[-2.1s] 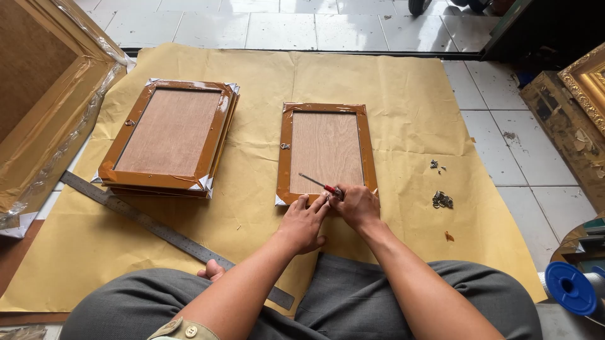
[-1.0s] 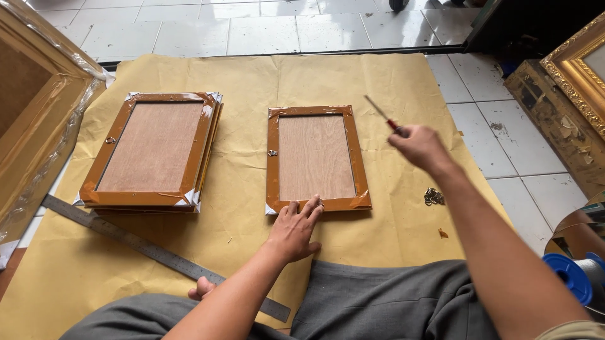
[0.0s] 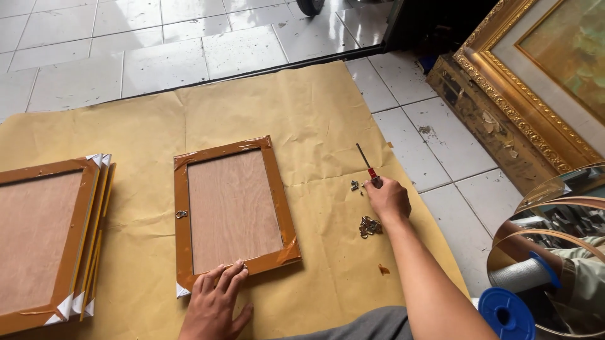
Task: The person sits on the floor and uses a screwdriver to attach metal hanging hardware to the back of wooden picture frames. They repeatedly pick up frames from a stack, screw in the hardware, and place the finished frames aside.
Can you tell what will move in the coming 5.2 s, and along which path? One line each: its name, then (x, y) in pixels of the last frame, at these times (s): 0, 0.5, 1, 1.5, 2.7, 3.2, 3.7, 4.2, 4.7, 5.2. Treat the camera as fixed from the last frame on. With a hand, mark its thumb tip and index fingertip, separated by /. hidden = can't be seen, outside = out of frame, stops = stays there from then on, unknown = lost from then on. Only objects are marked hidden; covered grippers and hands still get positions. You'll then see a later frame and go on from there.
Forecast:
red and clear handled screwdriver: (372, 173) (380, 178) (242, 272) (203, 252) (289, 204) (368, 212) (366, 203) (300, 255) (297, 248) (315, 198)
brown wooden picture frame with plywood back: (234, 212) (234, 212) (234, 212) (234, 212) (234, 212) (228, 212) (228, 210) (229, 234) (227, 250) (216, 219)
small metal ring hanger: (239, 263) (225, 266) (223, 261) hidden hidden hidden hidden hidden hidden hidden
left hand: (250, 306)/(247, 272) (223, 277)/(221, 282) (215, 300)/(214, 284) (231, 305)/(234, 275) (215, 324)/(211, 283) (221, 292)/(200, 256) (219, 285)/(199, 253) (249, 327)/(240, 285) (208, 297)/(191, 265) (211, 286)/(190, 253)
right hand: (368, 182)/(371, 193) (372, 188)/(373, 202) (247, 288)/(254, 286) (209, 274)/(216, 262) (292, 229)/(297, 218) (367, 236)/(370, 231) (358, 219)/(367, 226) (289, 274)/(300, 270) (287, 264)/(299, 268) (299, 206)/(304, 208)

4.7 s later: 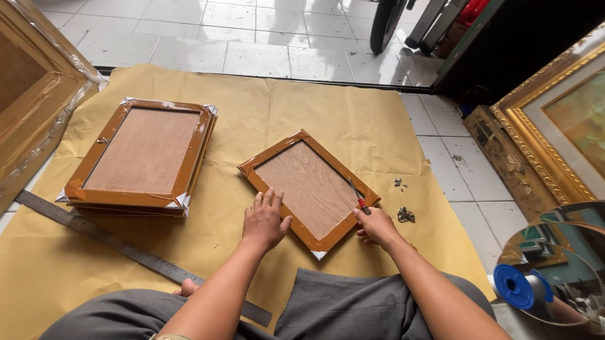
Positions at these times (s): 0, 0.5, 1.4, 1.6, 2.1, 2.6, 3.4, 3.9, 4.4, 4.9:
red and clear handled screwdriver: (361, 202) (377, 174) (344, 192) (340, 202) (336, 212) (334, 213) (335, 215) (335, 215) (325, 217) (322, 218)
brown wooden picture frame with plywood back: (309, 191) (303, 170) (310, 189) stops
left hand: (290, 219)/(281, 194) (289, 215)/(278, 188) (315, 263)/(308, 224) (314, 261)/(309, 225) (315, 261)/(313, 226) (315, 261)/(313, 226) (315, 261)/(313, 226) (315, 261)/(316, 227) (314, 264)/(315, 228) (314, 266)/(315, 228)
right hand: (354, 210)/(357, 219) (366, 175)/(364, 182) (351, 205)/(361, 197) (352, 204)/(362, 194) (341, 205)/(350, 192) (337, 207)/(345, 193) (335, 208)/(361, 211) (339, 208)/(358, 209) (324, 206)/(348, 223) (326, 223)/(338, 214)

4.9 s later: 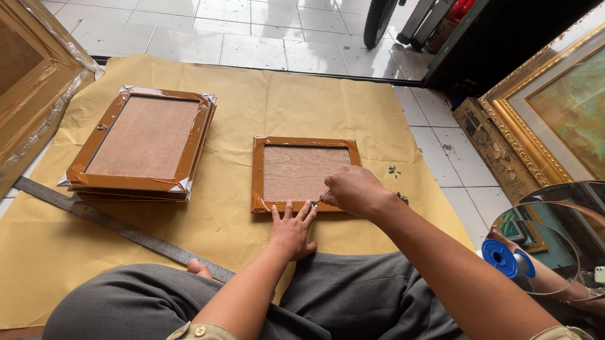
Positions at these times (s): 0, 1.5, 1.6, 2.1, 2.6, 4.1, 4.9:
red and clear handled screwdriver: (322, 197) (318, 194) (317, 192) (319, 194) (323, 194) (315, 187) (318, 191)
right hand: (327, 202)/(337, 194) (317, 198)/(313, 175) (314, 196)/(317, 175) (312, 191)/(328, 186) (327, 189)/(324, 193) (292, 191)/(311, 182) (322, 185)/(315, 194)

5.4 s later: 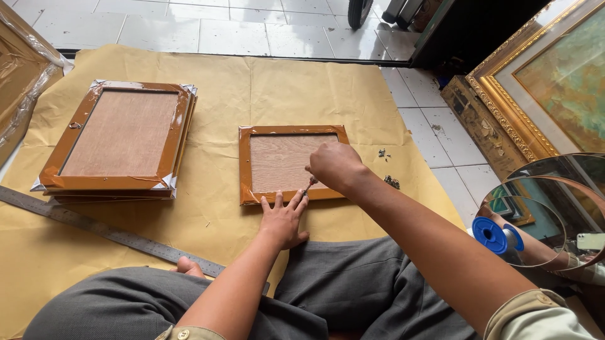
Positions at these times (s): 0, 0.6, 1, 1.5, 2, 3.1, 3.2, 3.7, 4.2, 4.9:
right hand: (310, 170)/(322, 170) (300, 184)/(302, 140) (311, 169)/(317, 168) (296, 186)/(293, 139) (314, 179)/(313, 174) (303, 174)/(283, 135) (279, 170)/(291, 127) (304, 171)/(311, 164) (303, 174)/(294, 141) (312, 167)/(307, 179)

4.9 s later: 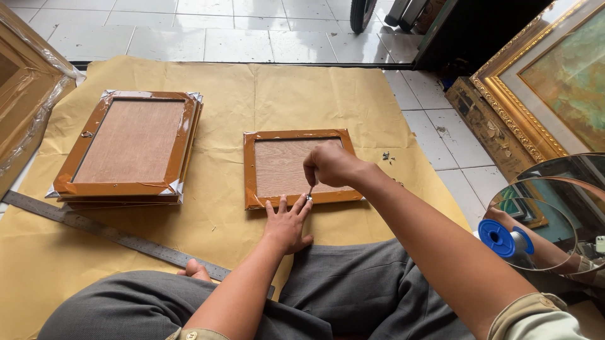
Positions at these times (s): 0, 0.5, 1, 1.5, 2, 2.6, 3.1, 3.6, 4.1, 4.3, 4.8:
right hand: (316, 172)/(310, 184) (305, 168)/(326, 169) (319, 180)/(317, 172) (285, 156)/(309, 134) (315, 180)/(313, 172) (311, 180)/(318, 165) (306, 177)/(301, 180) (310, 181)/(315, 170) (319, 170)/(310, 177) (309, 181)/(304, 145) (308, 183)/(312, 171)

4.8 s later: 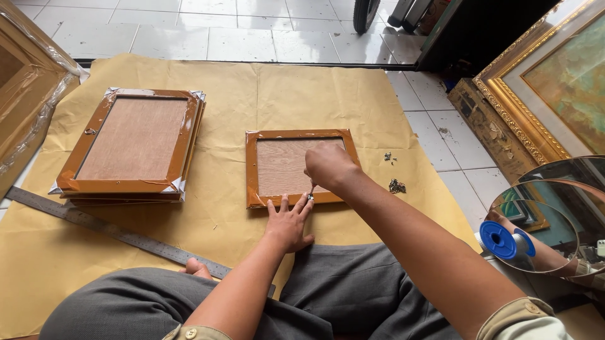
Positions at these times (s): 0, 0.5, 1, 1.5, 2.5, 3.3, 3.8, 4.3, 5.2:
red and clear handled screwdriver: (313, 183) (310, 185) (315, 182) (316, 180) (314, 178) (314, 181) (318, 180) (316, 180) (345, 196)
right hand: (311, 183)/(315, 171) (288, 184)/(300, 136) (312, 178)/(312, 174) (298, 157)/(314, 125) (289, 156)/(311, 121) (306, 191)/(294, 133) (321, 177)/(319, 176) (288, 157)/(312, 127) (352, 205)/(349, 203)

